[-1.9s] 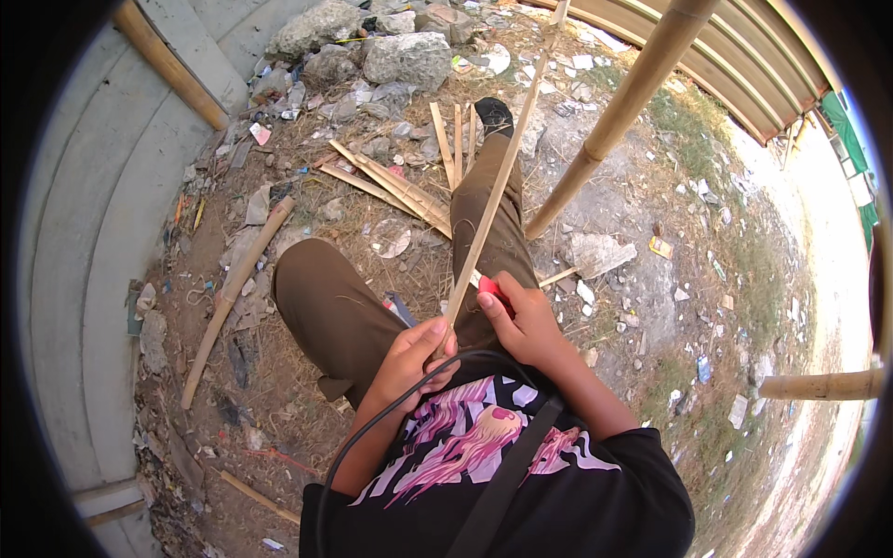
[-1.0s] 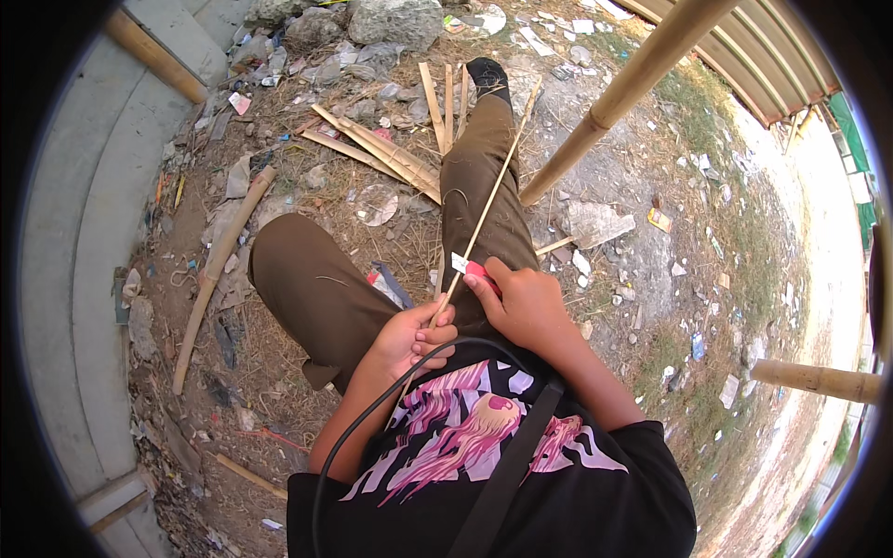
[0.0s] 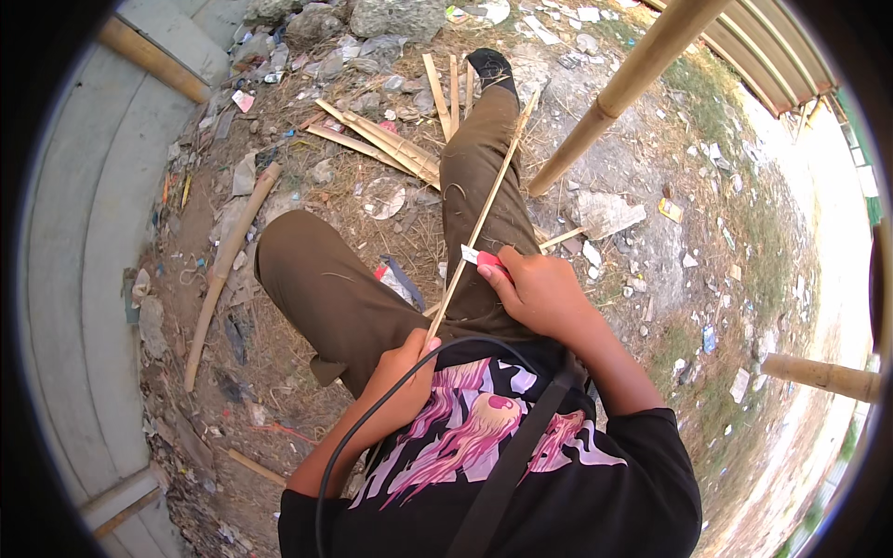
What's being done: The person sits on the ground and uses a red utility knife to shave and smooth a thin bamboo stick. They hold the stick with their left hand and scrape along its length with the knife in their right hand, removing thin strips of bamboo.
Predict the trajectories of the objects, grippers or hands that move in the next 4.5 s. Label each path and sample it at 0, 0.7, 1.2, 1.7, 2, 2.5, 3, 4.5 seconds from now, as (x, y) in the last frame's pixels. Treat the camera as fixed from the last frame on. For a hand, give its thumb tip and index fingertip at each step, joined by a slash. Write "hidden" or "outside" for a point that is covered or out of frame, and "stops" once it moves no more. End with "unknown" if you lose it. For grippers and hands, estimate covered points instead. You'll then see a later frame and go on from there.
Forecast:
thin bamboo stick: (449, 296) (443, 299) (442, 297) (446, 301) (466, 259) (464, 288) (466, 214) (451, 234)
red utility knife: (488, 261) (485, 250) (480, 252) (486, 259) (501, 239) (526, 186) (487, 187) (469, 208)
left hand: (433, 343)/(429, 354) (424, 363)/(415, 376) (416, 372)/(409, 387) (427, 370)/(412, 379) (463, 294)/(450, 308) (455, 326)/(446, 338) (456, 278)/(447, 289) (439, 293)/(444, 317)
right hand: (484, 272)/(509, 272) (480, 259)/(508, 262) (475, 262)/(503, 264) (489, 275)/(513, 268) (499, 263)/(512, 254) (521, 194)/(531, 198) (486, 183)/(501, 195) (472, 196)/(491, 203)

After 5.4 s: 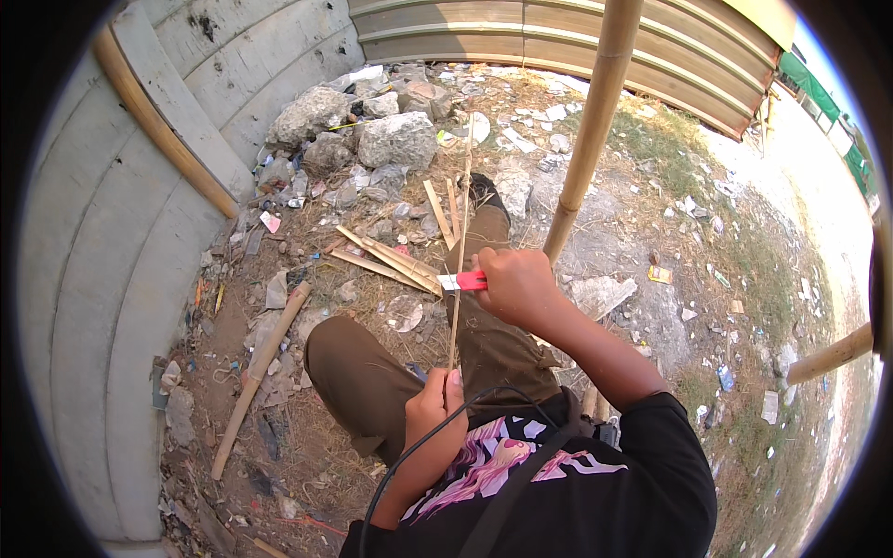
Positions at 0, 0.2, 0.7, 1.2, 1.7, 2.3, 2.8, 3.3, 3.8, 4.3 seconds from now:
thin bamboo stick: (455, 321) (456, 315) (472, 317) (467, 317) (448, 356) (454, 361) stops
red utility knife: (470, 280) (471, 321) (507, 204) (489, 242) (516, 263) (498, 266) (499, 265) (492, 271) (490, 280) (496, 266)
left hand: (459, 376)/(455, 388) (458, 376)/(454, 388) (469, 388)/(467, 398) (464, 383)/(463, 395) (437, 403)/(432, 412) (442, 413)/(432, 420) (446, 409)/(436, 417) (449, 413)/(438, 421) stops
right hand: (480, 271)/(496, 269) (475, 305)/(491, 306) (505, 215)/(519, 223) (497, 242)/(514, 240) (520, 273)/(522, 275) (505, 265)/(508, 272) (504, 269)/(509, 275) (499, 276)/(508, 277) (497, 283)/(506, 286) (505, 267)/(515, 273)

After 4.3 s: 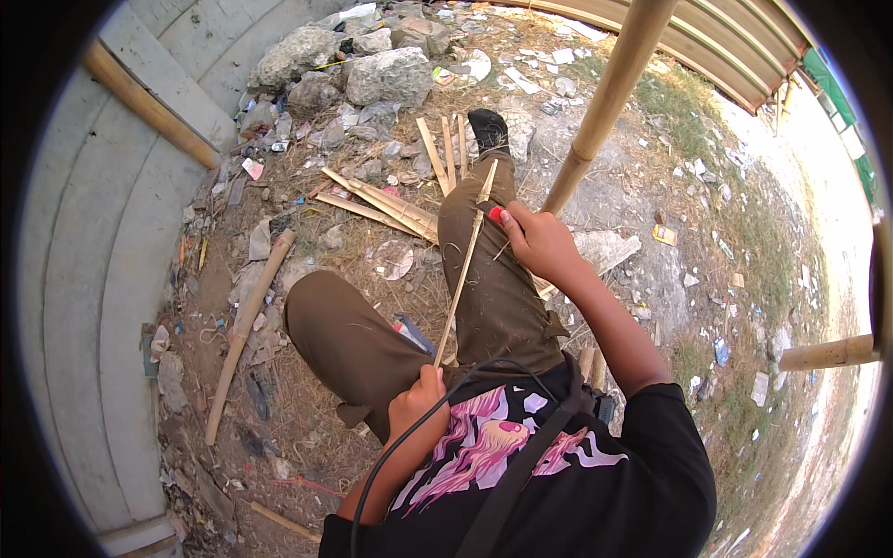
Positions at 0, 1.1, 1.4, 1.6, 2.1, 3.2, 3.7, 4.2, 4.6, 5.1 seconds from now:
thin bamboo stick: (449, 322) (447, 317) (465, 303) (462, 296) (437, 322) (461, 305) (468, 321) (454, 314) (448, 316) (440, 332)
red utility knife: (497, 215) (498, 232) (503, 256) (494, 256) (516, 260) (492, 240) (524, 200) (489, 241) (506, 218) (508, 201)
left hand: (443, 375)/(432, 386) (442, 370)/(431, 381) (456, 352)/(455, 366) (458, 340)/(459, 352) (439, 380)/(441, 378) (454, 335)/(458, 364) (448, 374)/(448, 404) (438, 377)/(440, 408) (425, 379)/(427, 411) (411, 388)/(412, 420)
right hand: (507, 217)/(518, 224) (504, 238)/(507, 245) (483, 267)/(480, 270) (471, 264)/(460, 272) (515, 274)/(513, 278) (498, 249)/(518, 255) (519, 216)/(537, 225) (500, 235)/(519, 238) (509, 221)/(508, 223) (517, 195)/(510, 212)

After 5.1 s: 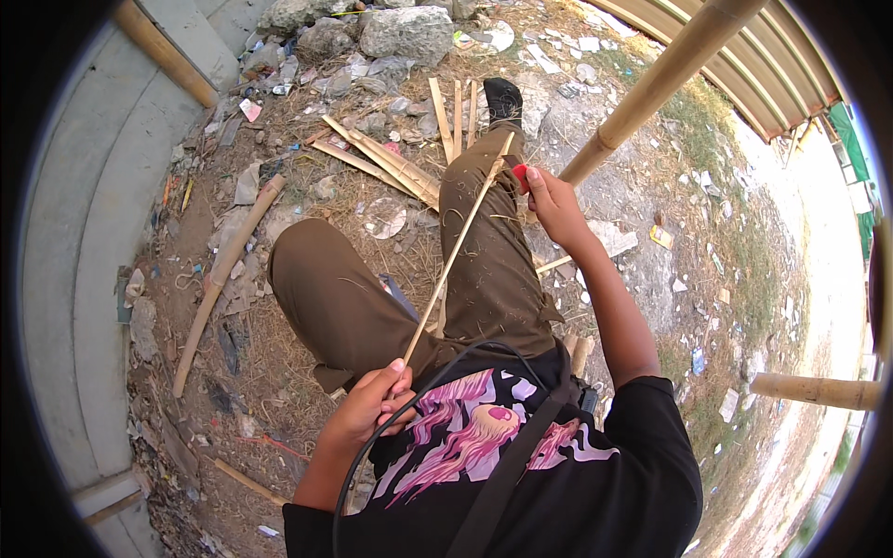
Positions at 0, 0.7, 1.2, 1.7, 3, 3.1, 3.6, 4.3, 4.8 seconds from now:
red utility knife: (520, 174) (496, 198) (498, 177) (488, 189) (466, 208) (469, 213) (548, 185) (476, 269) (470, 278)
left hand: (395, 357)/(393, 392) (400, 357)/(399, 394) (403, 347)/(399, 384) (396, 348)/(387, 385) (408, 333)/(401, 377) (405, 331)/(398, 375) (415, 337)/(401, 359) (424, 323)/(430, 343) (425, 311)/(424, 340)
right hand: (531, 170)/(520, 186) (504, 188)/(506, 216) (506, 172)/(501, 194) (496, 185)/(494, 203) (471, 201)/(479, 217) (474, 204)/(477, 221) (549, 186)/(553, 187) (476, 281)/(491, 273) (470, 290)/(485, 283)

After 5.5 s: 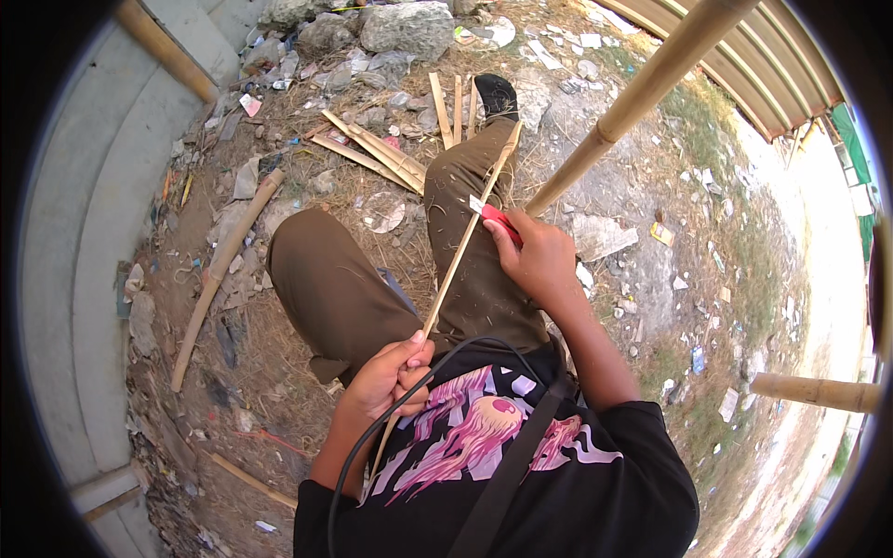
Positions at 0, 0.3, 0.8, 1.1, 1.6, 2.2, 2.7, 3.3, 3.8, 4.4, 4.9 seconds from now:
thin bamboo stick: (438, 300) (431, 301) (425, 302) (424, 303) (422, 305) (420, 290) (411, 305) (408, 314) (408, 313) (418, 318) (408, 304)
red utility knife: (495, 218) (474, 253) (461, 251) (462, 243) (461, 238) (460, 231) (467, 209) (497, 214) (466, 204) (468, 207) (493, 213)
left hand: (415, 330)/(407, 364) (408, 338)/(400, 371) (404, 335)/(396, 365) (403, 340)/(396, 370) (399, 346)/(392, 379) (396, 344)/(392, 376) (379, 373)/(377, 405) (377, 370)/(375, 405) (377, 373)/(375, 408) (390, 374)/(387, 412) (383, 367)/(390, 401)
right hand: (491, 227)/(511, 230) (479, 262)/(492, 257) (462, 262)/(483, 261) (461, 255)/(483, 255) (460, 249)/(480, 250) (459, 237)/(468, 234) (466, 216)/(473, 216) (505, 217)/(507, 222) (480, 214)/(486, 215) (477, 209)/(488, 222) (501, 208)/(500, 237)

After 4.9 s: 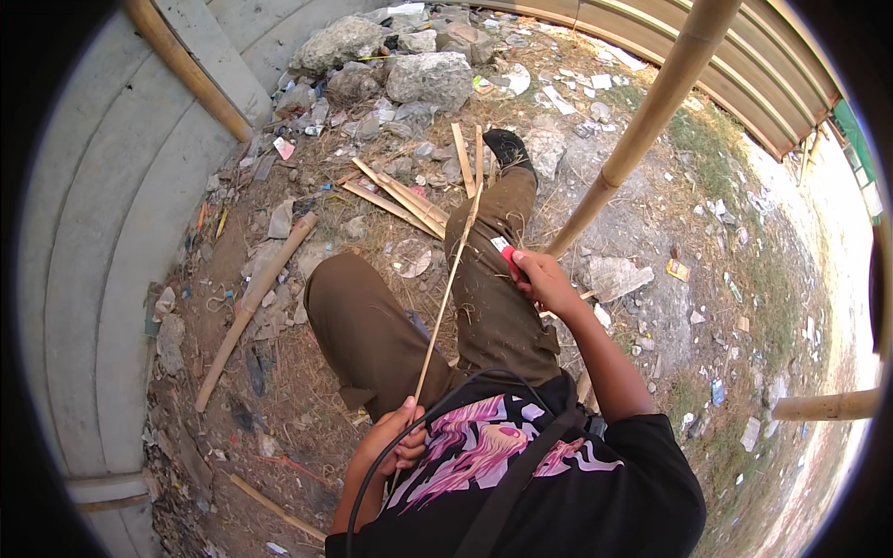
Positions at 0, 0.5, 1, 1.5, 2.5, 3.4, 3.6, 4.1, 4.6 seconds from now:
thin bamboo stick: (433, 340) (469, 277) (474, 287) (445, 350) (450, 355) (441, 362) stops
red utility knife: (511, 258) (533, 222) (507, 251) (525, 267) (512, 279) (500, 288) (516, 276) (512, 270) (507, 283)
left hand: (407, 397)/(412, 428) (450, 337)/(456, 360) (454, 351)/(447, 365) (408, 399)/(402, 411) (411, 420)/(406, 426) (408, 424)/(400, 434) stops
right hand: (517, 254)/(518, 281) (523, 233)/(526, 226) (504, 266)/(522, 259) (524, 273)/(533, 274) (510, 285)/(518, 292) (506, 280)/(518, 306) (524, 269)/(524, 299) (519, 263)/(522, 287) (516, 273)/(520, 302)

